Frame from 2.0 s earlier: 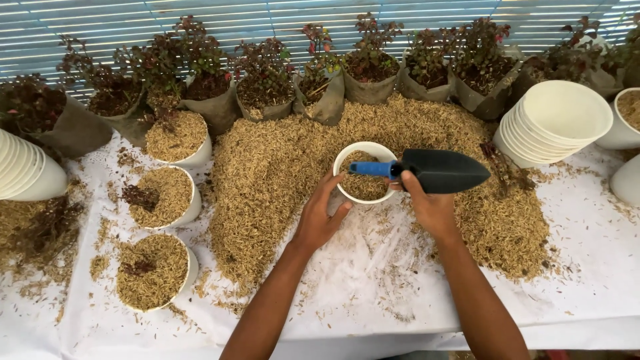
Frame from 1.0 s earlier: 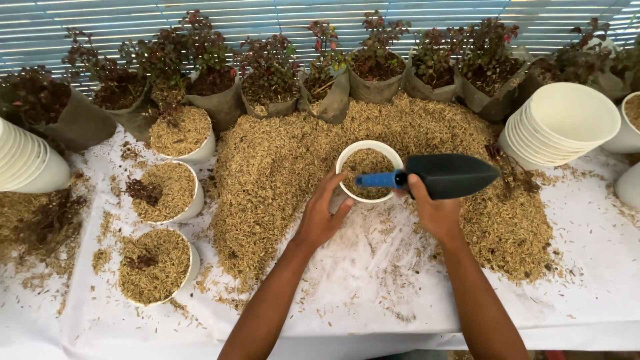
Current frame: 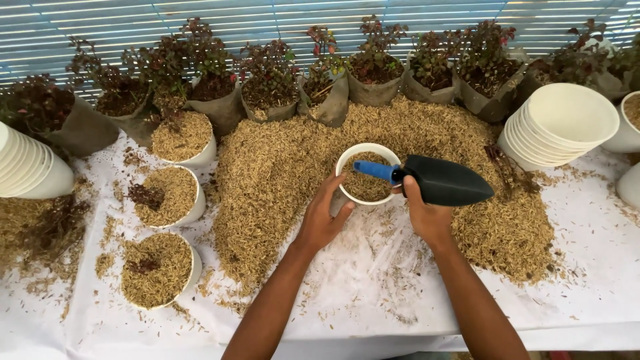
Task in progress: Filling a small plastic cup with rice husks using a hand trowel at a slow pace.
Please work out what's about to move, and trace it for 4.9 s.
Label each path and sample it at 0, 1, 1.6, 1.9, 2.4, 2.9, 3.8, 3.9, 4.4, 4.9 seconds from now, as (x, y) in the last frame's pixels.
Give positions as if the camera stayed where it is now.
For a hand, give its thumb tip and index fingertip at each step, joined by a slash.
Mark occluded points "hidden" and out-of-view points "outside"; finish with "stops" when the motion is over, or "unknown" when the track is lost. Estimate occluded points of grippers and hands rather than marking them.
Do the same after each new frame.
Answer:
hand trowel with blue handle: (423, 179) (437, 183) (428, 185) (417, 187) (424, 184) (418, 186) (439, 176) (441, 176) (446, 181) (410, 175)
left hand: (352, 203)/(345, 175) (353, 205)/(347, 175) (353, 204)/(347, 175) (352, 204)/(347, 175) (353, 204)/(347, 175) (352, 204)/(348, 175) (350, 202)/(348, 176) (348, 200)/(346, 178) (340, 195)/(341, 180) (340, 195)/(341, 179)
right hand: (399, 178)/(400, 170) (413, 176)/(403, 189) (396, 188)/(404, 177) (396, 192)/(406, 176) (398, 190)/(409, 174) (388, 192)/(398, 174) (420, 172)/(426, 161) (434, 170)/(427, 155) (461, 162)/(432, 173) (410, 214)/(408, 187)

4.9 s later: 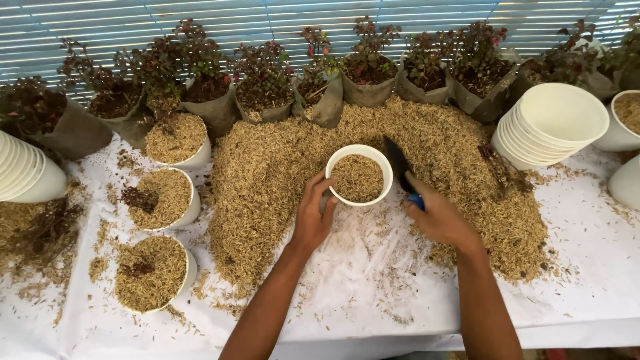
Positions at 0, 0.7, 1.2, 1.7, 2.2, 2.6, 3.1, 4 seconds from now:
hand trowel with blue handle: (404, 175) (405, 191) stops
small dark red seedling: (495, 162) (495, 162) (499, 159) (496, 162) (483, 148) (435, 167) (381, 168) (367, 156)
left hand: (335, 196)/(336, 180) (337, 198)/(337, 178) (338, 200)/(335, 173) (337, 200)/(335, 174) (335, 199)/(335, 175) (336, 198)/(337, 176) (340, 200)/(339, 177) (351, 186)/(349, 173)
right hand: (405, 213)/(402, 187) (487, 166)/(489, 164) (499, 175)/(507, 171) (487, 172)/(492, 163) (468, 169)/(466, 160) (420, 176)/(421, 174) (374, 175)/(377, 169) (365, 174)/(367, 161)

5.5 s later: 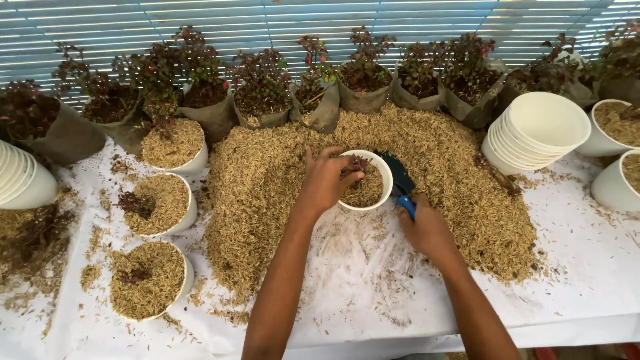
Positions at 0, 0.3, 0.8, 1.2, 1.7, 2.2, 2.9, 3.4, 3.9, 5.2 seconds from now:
hand trowel with blue handle: (401, 187) (425, 209) (419, 205) (410, 187) (435, 192) (426, 184) (415, 172) (410, 187) (444, 197) (424, 168)
right hand: (395, 219)/(408, 213) (433, 235)/(440, 242) (420, 229)/(432, 228) (408, 201)/(420, 198) (456, 204)/(463, 206) (453, 190)/(454, 189) (435, 180)/(448, 189) (422, 192)/(445, 204) (467, 212)/(467, 215) (432, 191)/(436, 177)

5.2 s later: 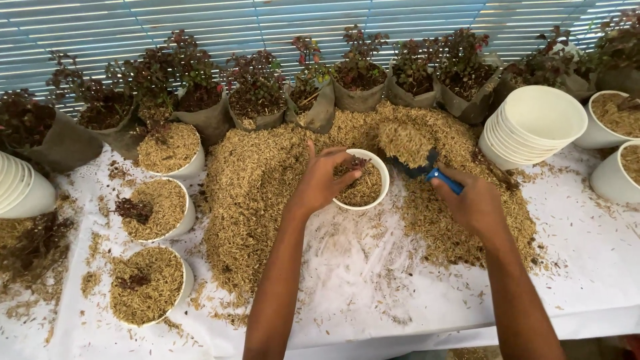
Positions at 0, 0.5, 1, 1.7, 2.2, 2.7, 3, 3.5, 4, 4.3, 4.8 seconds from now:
hand trowel with blue handle: (422, 165) (408, 151) (413, 166) (406, 195) (407, 203) (438, 213) (414, 184) (419, 174) (413, 201) (415, 191) (391, 197)
small dark red seedling: (355, 165) (357, 166) (354, 161) (345, 162) (345, 160) (348, 163) (350, 165) (345, 160) stops
left hand: (360, 174)/(358, 166) (357, 178)/(355, 171) (359, 174)/(351, 177) (355, 175)/(351, 180) (353, 172)/(354, 166) (355, 172)/(354, 164) (359, 173)/(355, 165) (353, 168)/(351, 162) (353, 169)/(348, 169) (351, 171)/(347, 174) (355, 173)/(350, 168)
right hand: (430, 188)/(435, 173) (438, 170)/(435, 150) (441, 184)/(434, 159) (427, 203)/(445, 215) (431, 210)/(434, 205) (447, 234)/(453, 224) (417, 203)/(426, 189) (428, 198)/(433, 185) (438, 211)/(437, 219) (438, 191)/(452, 203) (410, 197)/(416, 202)

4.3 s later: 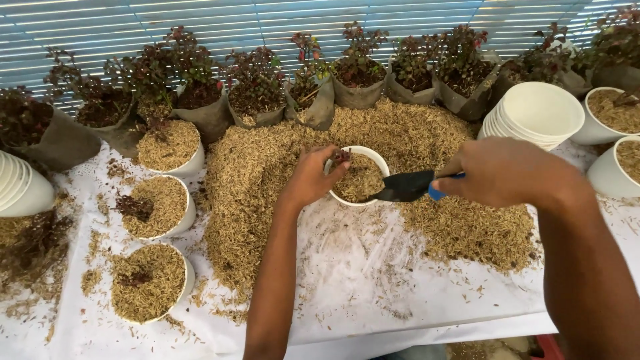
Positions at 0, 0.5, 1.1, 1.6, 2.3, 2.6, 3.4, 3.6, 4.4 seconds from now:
hand trowel with blue handle: (414, 186) (390, 193) (401, 192) (401, 199) (418, 200) (397, 169) (414, 151) (419, 146) (398, 162)
small dark red seedling: (340, 157) (342, 159) (342, 159) (341, 159) (357, 158) stops
left hand: (350, 168)/(345, 171) (354, 170)/(349, 164) (355, 171)/(350, 167) (353, 173)/(351, 170) (337, 166)/(336, 147) (331, 178)/(329, 172) (328, 165)/(332, 156) (331, 168)/(333, 157) (338, 177)/(333, 156)
right hand: (437, 186)/(450, 198) (408, 193)/(414, 197) (421, 195)/(427, 206) (421, 206)/(431, 222) (430, 219)/(429, 214) (399, 184)/(399, 176) (432, 175)/(434, 155) (436, 173)/(438, 154) (421, 182)/(421, 161)

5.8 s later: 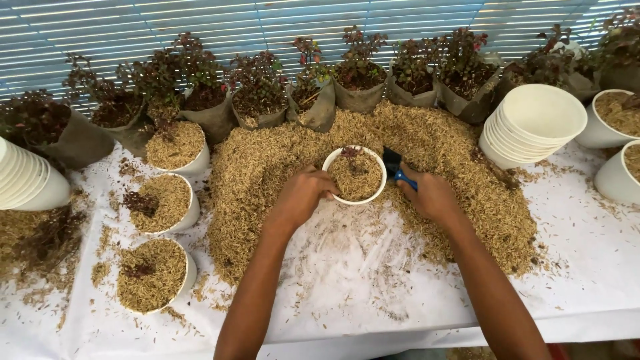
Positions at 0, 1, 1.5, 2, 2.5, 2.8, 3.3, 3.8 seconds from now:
hand trowel with blue handle: (396, 168) (419, 152) (402, 181) (404, 201) (441, 198) (420, 223) (404, 172) (425, 168)
left hand: (336, 199)/(338, 201) (347, 209)/(335, 164) (346, 206)/(341, 172) (354, 210)/(345, 179) (339, 199)/(339, 189) (355, 208)/(349, 200) (336, 196)/(334, 189) (347, 203)/(346, 204)
right hand: (400, 183)/(400, 168) (433, 182)/(437, 162) (420, 203)/(420, 191) (425, 228)/(421, 212) (462, 222)/(458, 207) (441, 233)/(446, 255) (405, 185)/(408, 174) (437, 189)/(442, 175)

